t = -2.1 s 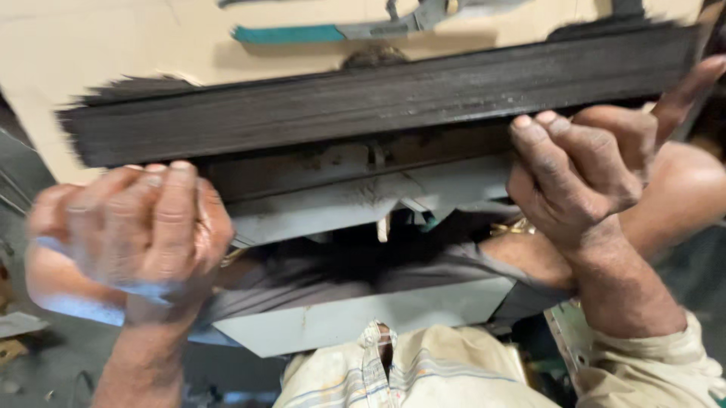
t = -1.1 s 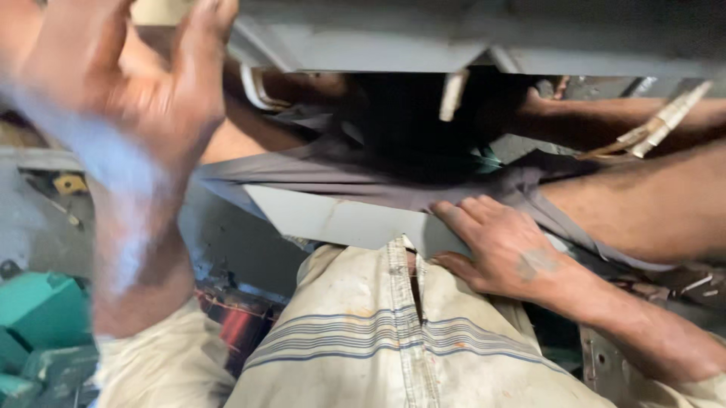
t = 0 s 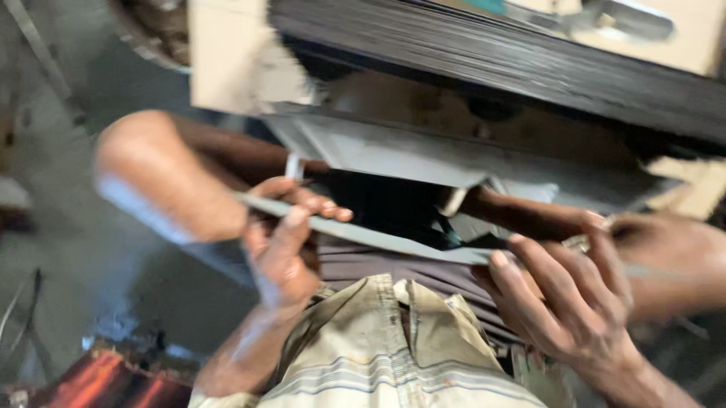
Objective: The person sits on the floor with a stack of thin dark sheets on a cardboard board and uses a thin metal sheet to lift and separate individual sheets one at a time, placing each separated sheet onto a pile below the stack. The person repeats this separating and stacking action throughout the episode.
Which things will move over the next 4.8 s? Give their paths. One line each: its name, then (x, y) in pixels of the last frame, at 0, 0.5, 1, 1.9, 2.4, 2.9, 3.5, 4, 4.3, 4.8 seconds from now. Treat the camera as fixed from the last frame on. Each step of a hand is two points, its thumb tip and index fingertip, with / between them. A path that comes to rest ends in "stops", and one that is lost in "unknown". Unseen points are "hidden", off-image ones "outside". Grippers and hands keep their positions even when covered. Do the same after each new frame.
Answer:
light grey notched metal sheet: (425, 249) (379, 217) (416, 177) (412, 146) stops
stained grey notched metal sheet: hidden hidden hidden hidden hidden outside (336, 82) (493, 272) (448, 284) (443, 277)
left hand: (298, 215)/(284, 182) (309, 191)/(215, 154) (337, 165)/(278, 117) outside unknown
right hand: (493, 268)/(498, 250) (466, 260)/(474, 246) (455, 220)/(466, 191) unknown

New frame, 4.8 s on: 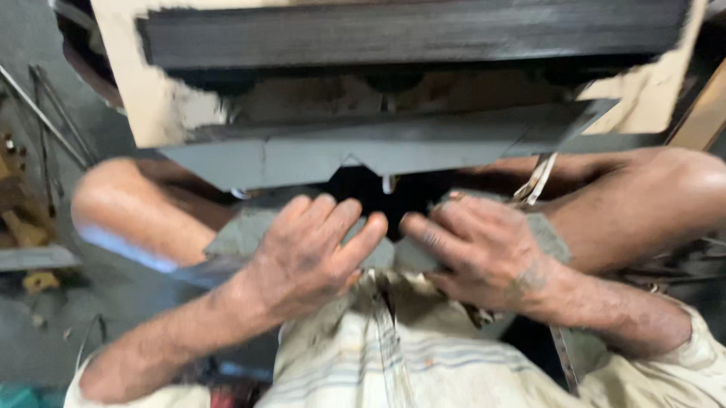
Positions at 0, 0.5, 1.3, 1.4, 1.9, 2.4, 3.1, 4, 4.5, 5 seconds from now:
stained grey notched metal sheet: (388, 252) (398, 264) (385, 258) (385, 261) (364, 176) (424, 113) (446, 92) (403, 124) (425, 79) (476, 82)
left hand: (353, 270)/(378, 218) (370, 291)/(380, 231) (355, 295)/(366, 268) (355, 294)/(365, 267) (308, 215)/(338, 139) (476, 137)/(506, 112) (535, 100)/(580, 64) (511, 151)/(526, 129) (540, 87)/(579, 46) (596, 89)/(645, 43)
right hand: (438, 277)/(410, 220) (442, 281)/(416, 214) (555, 243)/(539, 210) (546, 231)/(548, 207) (647, 202)/(644, 191) (632, 153)/(618, 150) (573, 96)/(619, 83) (581, 97)/(621, 87) (577, 100)/(609, 94) (579, 103)/(612, 87)

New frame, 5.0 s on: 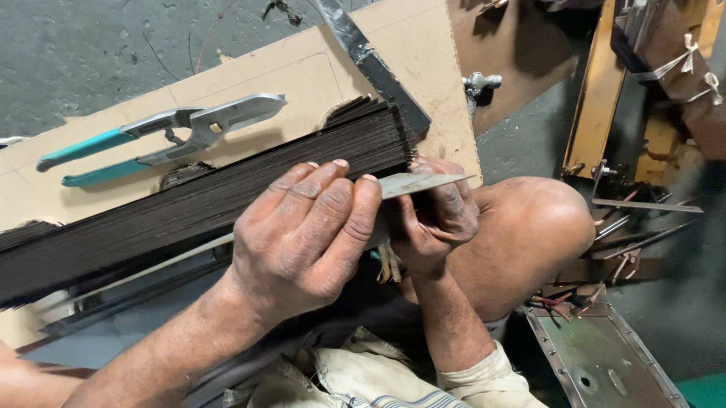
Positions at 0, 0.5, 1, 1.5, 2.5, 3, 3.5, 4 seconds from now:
light grey notched metal sheet: (136, 317) (136, 317) (136, 317) (136, 317) (136, 317) (136, 317) (136, 317) (165, 316)
stained grey notched metal sheet: (255, 232) (258, 234) (247, 235) (217, 229) hidden hidden hidden hidden
left hand: (356, 213)/(367, 173) (366, 205)/(378, 167) (198, 267)/(177, 256) (129, 272)/(121, 266) (139, 270)/(140, 259) (151, 260)/(140, 259) (181, 314)/(143, 300) (154, 341)/(101, 316)
right hand: (397, 185)/(415, 167) (396, 183)/(412, 168) (438, 208)/(447, 211) (454, 170)/(448, 160) (400, 184)/(376, 180) (368, 183)/(357, 182) (278, 280)/(261, 264) (254, 311)/(196, 273)

